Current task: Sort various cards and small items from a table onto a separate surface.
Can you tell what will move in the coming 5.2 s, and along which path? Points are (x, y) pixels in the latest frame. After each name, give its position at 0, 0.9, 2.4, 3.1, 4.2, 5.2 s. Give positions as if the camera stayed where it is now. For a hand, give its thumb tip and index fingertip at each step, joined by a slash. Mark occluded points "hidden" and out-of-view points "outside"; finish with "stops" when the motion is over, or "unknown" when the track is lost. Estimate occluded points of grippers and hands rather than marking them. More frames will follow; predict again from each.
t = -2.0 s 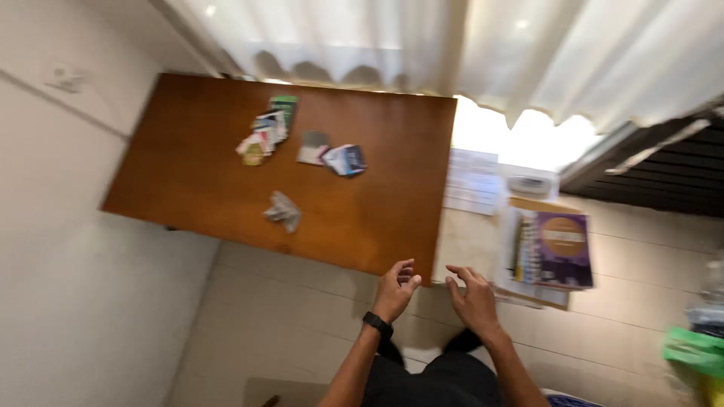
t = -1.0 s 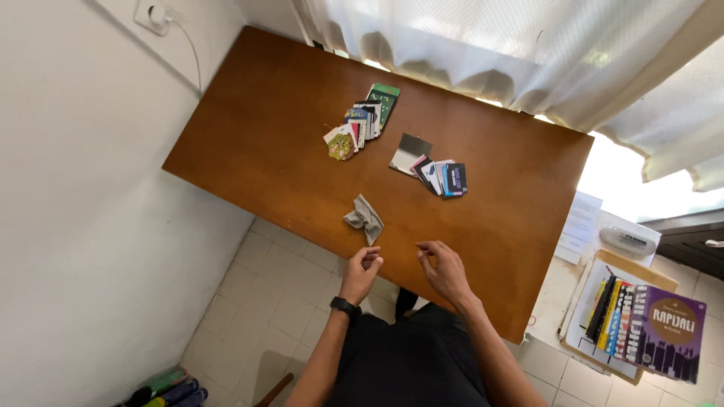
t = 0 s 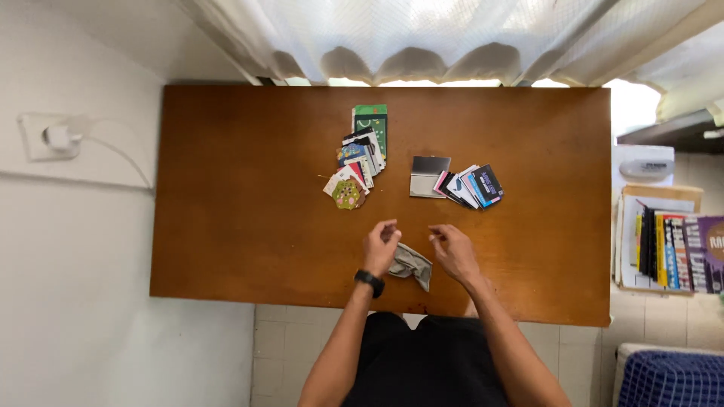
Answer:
silver metal card case: (429, 177) (426, 175) (603, 314) (703, 377) (560, 264) (642, 297)
left hand: (398, 231)/(395, 223) (417, 175)/(410, 171) (554, 318)/(554, 295) (645, 374)/(630, 340) (589, 314)/(573, 298) (650, 349)/(636, 329)
right hand: (432, 237)/(431, 228) (422, 211)/(420, 193) (585, 313)/(589, 290) (666, 382)/(664, 360) (547, 273)/(547, 265) (629, 320)/(625, 310)

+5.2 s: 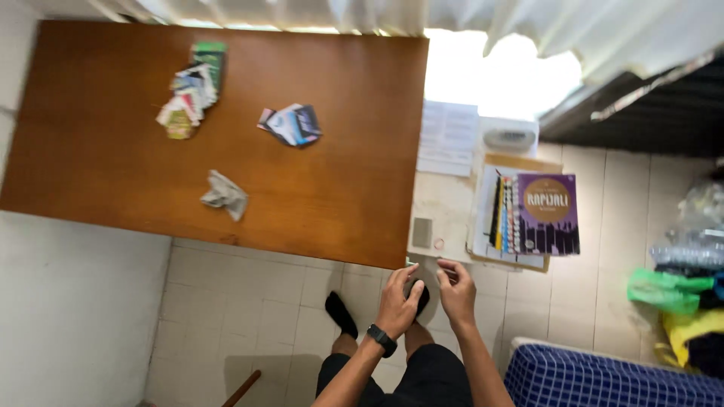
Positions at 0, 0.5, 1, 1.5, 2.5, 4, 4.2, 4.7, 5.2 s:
bunch of cards with olive-green hexagonal tag on top: (178, 122) (178, 122) (178, 122) (178, 122) (194, 127) (371, 244) (404, 251) (460, 225) (450, 196)
left hand: (420, 283)/(415, 265) (280, 287)/(280, 269) (190, 237)/(192, 227) (207, 154)/(197, 151) (199, 143)/(199, 136) (361, 247)/(370, 238) (367, 253)/(376, 239) (428, 231)/(431, 221) (450, 203)/(452, 193)
right hand: (440, 271)/(440, 262) (301, 270)/(301, 263) (212, 234)/(212, 227) (193, 141)/(201, 129) (207, 137)/(215, 137) (379, 261)/(383, 256) (410, 268)/(413, 265) (461, 235)/(464, 234) (451, 206)/(455, 206)

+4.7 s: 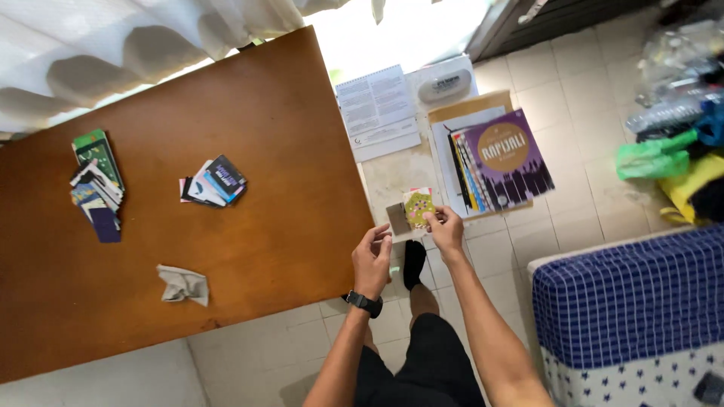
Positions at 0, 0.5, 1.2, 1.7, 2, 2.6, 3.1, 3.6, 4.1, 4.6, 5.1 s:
bunch of cards with olive-green hexagonal tag on top: (419, 208) (402, 175) (408, 173) stops
bunch of cards with dark purple card on top: (104, 223) (104, 223) (104, 223) (104, 223) (104, 223) (104, 223) (104, 223) (111, 224) (110, 238) (140, 289) (325, 290)
left hand: (388, 238)/(387, 225) (398, 198)/(396, 186) (398, 212)/(395, 199) (280, 297)/(279, 281) (183, 354)/(185, 339) (117, 315)/(122, 301) (129, 236)/(118, 229) (118, 229)/(120, 222) (112, 242)/(115, 231) (153, 289)/(147, 272) (301, 305)/(299, 284)
right hand: (425, 213)/(429, 209) (407, 179)/(411, 176) (427, 189)/(430, 184) (315, 275)/(313, 268) (202, 341)/(205, 329) (128, 308)/(130, 299) (120, 240)/(129, 226) (124, 226)/(134, 218) (123, 235)/(129, 230) (170, 289)/(175, 275) (349, 294)/(353, 283)

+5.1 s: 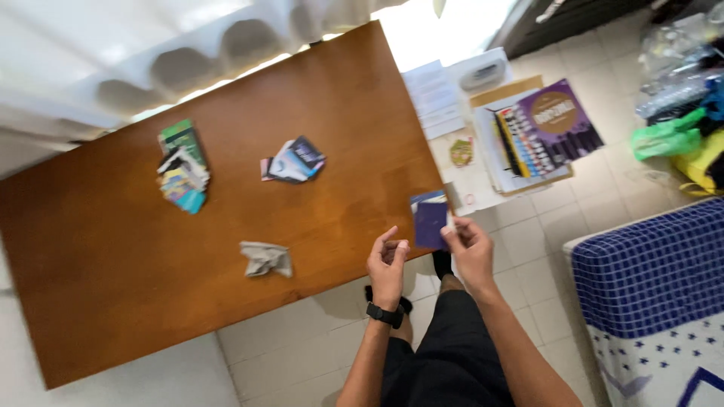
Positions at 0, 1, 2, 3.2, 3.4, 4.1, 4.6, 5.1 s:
bunch of cards with dark purple card on top: (430, 222) (453, 157) (451, 151) stops
teal patterned greeting cards: (183, 192) (183, 192) (183, 192) (183, 192) (180, 204) (185, 207) (192, 220) (244, 250)
left hand: (403, 243)/(396, 228) (467, 168)/(464, 162) (323, 280)/(319, 269) (209, 218)/(195, 216) (204, 215)/(192, 212) (200, 219)/(192, 215) (196, 232)/(190, 228) (241, 260)/(242, 250)
right hand: (444, 231)/(445, 223) (457, 162)/(460, 162) (345, 254)/(343, 249) (201, 211)/(204, 196) (198, 210)/(203, 195) (195, 213)/(201, 201) (196, 219)/(199, 211) (256, 249)/(257, 240)

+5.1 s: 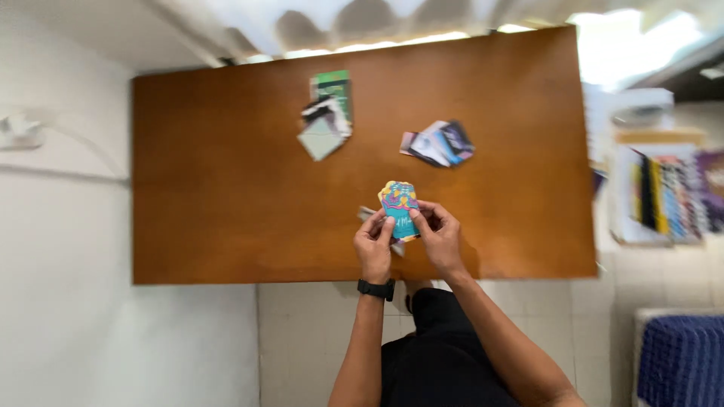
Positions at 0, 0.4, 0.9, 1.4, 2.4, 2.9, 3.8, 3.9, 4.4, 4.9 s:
teal patterned greeting cards: (398, 210) (525, 248) (632, 222) (574, 192) (589, 182) stops
pale green square cards: (320, 139) (320, 139) (320, 139) (320, 139) (320, 139) (320, 139) (328, 142) (327, 142) (329, 148) (336, 167)
left hand: (390, 219)/(388, 208) (495, 247)/(489, 235) (607, 230)/(599, 219) (612, 207)/(607, 200) (487, 267)/(483, 257) (371, 250)/(370, 242) (334, 161)/(316, 154) (334, 159)/(316, 153) (330, 164)/(315, 157) (331, 179)/(320, 172)
right hand: (413, 213)/(412, 204) (526, 281)/(543, 252) (642, 238)/(639, 233) (577, 200)/(579, 202) (538, 257)/(534, 250) (402, 249)/(400, 240) (341, 148)/(346, 137) (340, 151)/(346, 138) (338, 149)/(348, 143) (347, 165)/(353, 165)

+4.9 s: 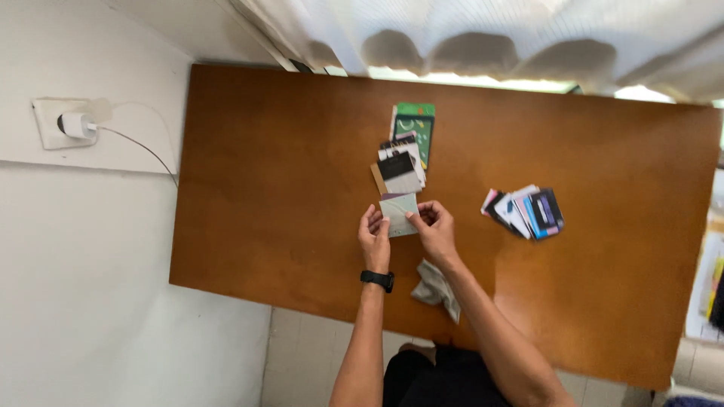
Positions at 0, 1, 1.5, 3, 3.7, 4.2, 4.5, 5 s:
pale green square cards: (399, 215) outside (675, 311) outside hidden hidden hidden hidden
left hand: (385, 219)/(374, 205) outside/(645, 386) (719, 358)/(713, 346) (492, 385)/(491, 370) (400, 264)/(391, 247) (407, 216)/(388, 195) (410, 216)/(392, 192) (411, 217)/(399, 196)
right hand: (409, 211)/(416, 211) outside (660, 316)/(659, 313) (557, 385)/(554, 372) (435, 268)/(435, 255) (416, 192)/(421, 177) (413, 192)/(418, 181) (419, 192)/(423, 192)

